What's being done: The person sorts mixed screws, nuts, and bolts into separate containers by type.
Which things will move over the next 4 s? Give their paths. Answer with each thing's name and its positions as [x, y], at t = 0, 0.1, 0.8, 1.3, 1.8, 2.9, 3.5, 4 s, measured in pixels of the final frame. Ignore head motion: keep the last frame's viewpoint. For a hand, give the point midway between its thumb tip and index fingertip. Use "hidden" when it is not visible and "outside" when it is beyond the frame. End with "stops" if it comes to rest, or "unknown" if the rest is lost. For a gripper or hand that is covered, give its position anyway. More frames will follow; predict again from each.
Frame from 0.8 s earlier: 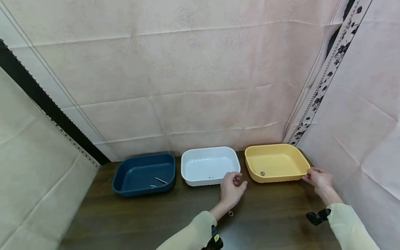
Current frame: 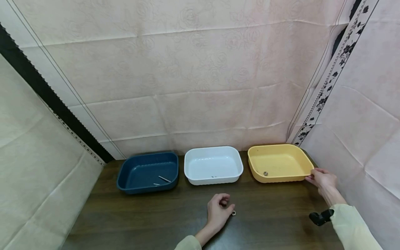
silver hex nut: [234, 213] [234, 213] [234, 213] [233, 212] [237, 205] [260, 173] [262, 165] [265, 159]
left hand: [231, 201] [231, 203] [232, 208] [233, 213] [238, 206] [261, 174] [265, 168] [257, 171]

